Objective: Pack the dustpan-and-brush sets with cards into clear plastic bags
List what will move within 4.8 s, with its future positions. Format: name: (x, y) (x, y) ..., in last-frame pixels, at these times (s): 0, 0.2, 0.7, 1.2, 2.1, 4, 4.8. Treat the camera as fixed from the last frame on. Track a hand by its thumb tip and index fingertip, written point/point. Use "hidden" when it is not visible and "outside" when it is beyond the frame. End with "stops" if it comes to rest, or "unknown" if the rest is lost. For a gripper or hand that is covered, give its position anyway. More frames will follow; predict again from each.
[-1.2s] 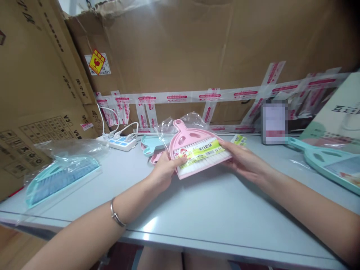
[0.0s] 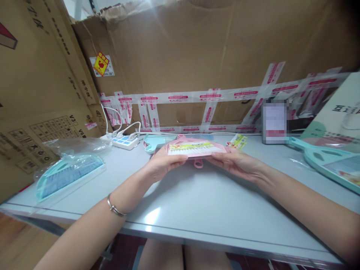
pink dustpan-and-brush set with card: (194, 147) (192, 144) (196, 131) (192, 130) (192, 132) (312, 161) (316, 169)
clear plastic bag: (193, 146) (191, 145) (194, 134) (191, 132) (189, 134) (311, 160) (315, 169)
teal dustpan: (157, 142) (157, 142) (157, 142) (157, 142) (157, 142) (160, 141) (149, 133)
left hand: (189, 156)/(186, 142) (182, 151)/(179, 146) (197, 163)/(180, 127) (178, 140)/(177, 146) (182, 147)/(163, 124) (161, 153)/(160, 154) (139, 124)/(128, 116)
right hand: (210, 154)/(204, 145) (209, 154)/(207, 150) (220, 141)/(226, 148) (214, 144)/(214, 150) (211, 151)/(218, 129) (331, 128)/(341, 125) (217, 147)/(212, 141)

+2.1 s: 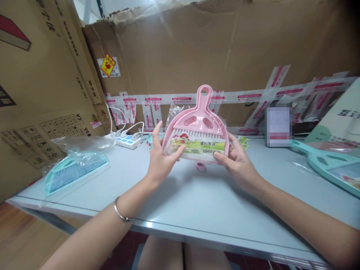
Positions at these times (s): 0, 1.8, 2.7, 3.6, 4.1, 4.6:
pink dustpan-and-brush set with card: (198, 133) (314, 164) (318, 172) stops
clear plastic bag: (196, 134) (313, 163) (316, 172) stops
teal dustpan: (150, 140) (163, 141) (154, 132) (195, 156) (190, 157) (188, 157)
teal brush: hidden (202, 146) (202, 146) hidden hidden (273, 129)
left hand: (185, 147)/(167, 124) (164, 153)/(162, 153) (144, 124)/(133, 115) (182, 151)/(187, 144) (178, 149)/(178, 146) (176, 147)/(179, 138)
right hand: (214, 152)/(221, 131) (335, 133)/(345, 129) (219, 148)/(215, 142) (219, 138)/(212, 140) (212, 155)/(204, 154) (245, 120)/(237, 121)

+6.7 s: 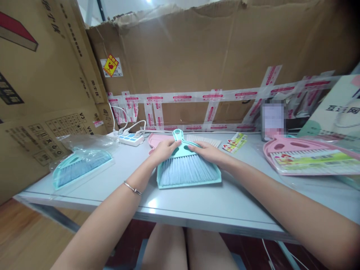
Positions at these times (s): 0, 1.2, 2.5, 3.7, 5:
teal dustpan: (188, 167) (184, 146) (180, 131) (202, 139) (198, 148)
teal brush: (185, 157) (177, 143) (173, 128) (195, 135) (193, 143)
green-yellow printed card: (235, 142) (186, 140) (178, 125) (208, 132) (200, 142)
clear plastic bag: (87, 143) (87, 143) (87, 143) (112, 132) (176, 129)
left hand: (181, 141)/(177, 150) (168, 132)/(171, 137) (176, 133)/(174, 128) (130, 129)/(133, 133) (178, 140)/(180, 138)
right hand: (189, 143)/(185, 145) (188, 157)/(179, 156) (202, 134)/(209, 118) (206, 132)/(204, 128) (199, 143)/(196, 138)

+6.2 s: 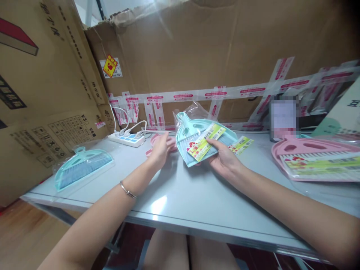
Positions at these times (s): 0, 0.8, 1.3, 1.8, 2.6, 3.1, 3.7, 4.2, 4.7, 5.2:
teal dustpan: (201, 139) (210, 139) (200, 140) (194, 137) (197, 135) (196, 131) (201, 130) (197, 135) stops
teal brush: (197, 133) (206, 134) (196, 135) (191, 133) (194, 132) (194, 127) (199, 125) (194, 131) (193, 128) (195, 127)
green-yellow printed card: (206, 141) (214, 139) (203, 141) (197, 138) (196, 136) (194, 130) (202, 131) (199, 136) (198, 138) (199, 140)
clear plastic bag: (196, 124) (205, 133) (195, 135) (190, 135) (193, 136) (195, 136) (199, 134) (194, 134) stops
left hand: (168, 132)/(173, 134) (193, 146)/(199, 158) (190, 145)/(193, 146) (184, 139)/(187, 143) (183, 141)/(188, 144) (178, 133)/(181, 137) (191, 167)/(189, 128) (186, 141)/(188, 143) (181, 142)/(180, 133) (184, 140)/(167, 118)
right hand: (205, 139)/(205, 134) (214, 139)/(218, 131) (204, 139)/(205, 136) (200, 147)/(200, 143) (198, 142)/(197, 147) (217, 154)/(219, 121) (221, 139)/(219, 134) (219, 135)/(214, 137) (214, 139)/(215, 127) (205, 145)/(217, 134)

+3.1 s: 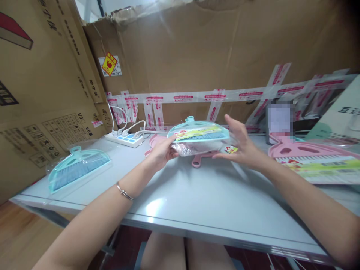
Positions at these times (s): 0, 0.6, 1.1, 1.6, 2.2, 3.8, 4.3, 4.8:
teal dustpan: (198, 133) (204, 132) (199, 137) (197, 135) (199, 135) (337, 156) stops
teal brush: (196, 129) (201, 128) (196, 133) (195, 130) (197, 130) (329, 151) stops
green-yellow printed card: (198, 133) (208, 135) (203, 139) (203, 141) (204, 143) outside stops
clear plastic bag: (198, 138) (203, 137) (199, 137) (197, 136) (198, 136) (345, 156) stops
pink dustpan: (157, 143) (157, 143) (157, 143) (157, 143) (157, 143) (157, 143) (167, 144) (169, 134)
left hand: (179, 134)/(182, 138) (193, 170)/(191, 130) (188, 142)/(189, 145) (182, 143)/(182, 135) (185, 141)/(168, 119) (179, 142)/(179, 134) (166, 156)/(156, 144) (160, 133)/(155, 133)
right hand: (217, 156)/(220, 123) (222, 142)/(220, 137) (221, 137)/(215, 139) (214, 141)/(216, 129) (206, 147)/(218, 136) unknown

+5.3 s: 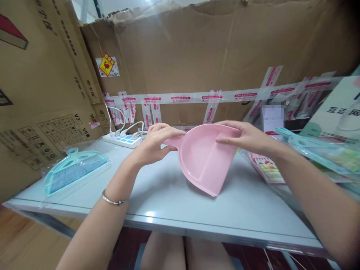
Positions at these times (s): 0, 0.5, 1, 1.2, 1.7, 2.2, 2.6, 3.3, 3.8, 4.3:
pink dustpan: (207, 156) (185, 155) (187, 173) (189, 176) (185, 171) (195, 173) (198, 175) (188, 168) (181, 168) (179, 168)
pink brush with white bristles: (201, 149) (201, 149) (201, 149) (201, 149) (225, 131) (190, 159) (192, 164) (185, 158) (178, 159) (176, 159)
green-yellow printed card: (238, 145) (238, 145) (238, 145) (238, 145) (238, 145) (238, 145) (238, 145) (238, 145) (209, 150) (212, 158)
left hand: (174, 146)/(185, 136) (176, 132)/(174, 128) (186, 146)/(186, 142) (184, 147)/(188, 145) (180, 141)/(182, 145) (193, 153)/(193, 145) (190, 152)/(189, 155) (182, 148)/(182, 152) (176, 144)/(175, 151) (176, 143)/(175, 151)
right hand: (215, 138)/(211, 128) (206, 140)/(199, 149) (208, 157)/(201, 155) (206, 157)/(206, 158) (230, 115)/(228, 119) (194, 144)/(195, 146) (190, 149)/(195, 158) (214, 148)/(218, 153) (208, 148)/(209, 143) (209, 154)/(206, 144)

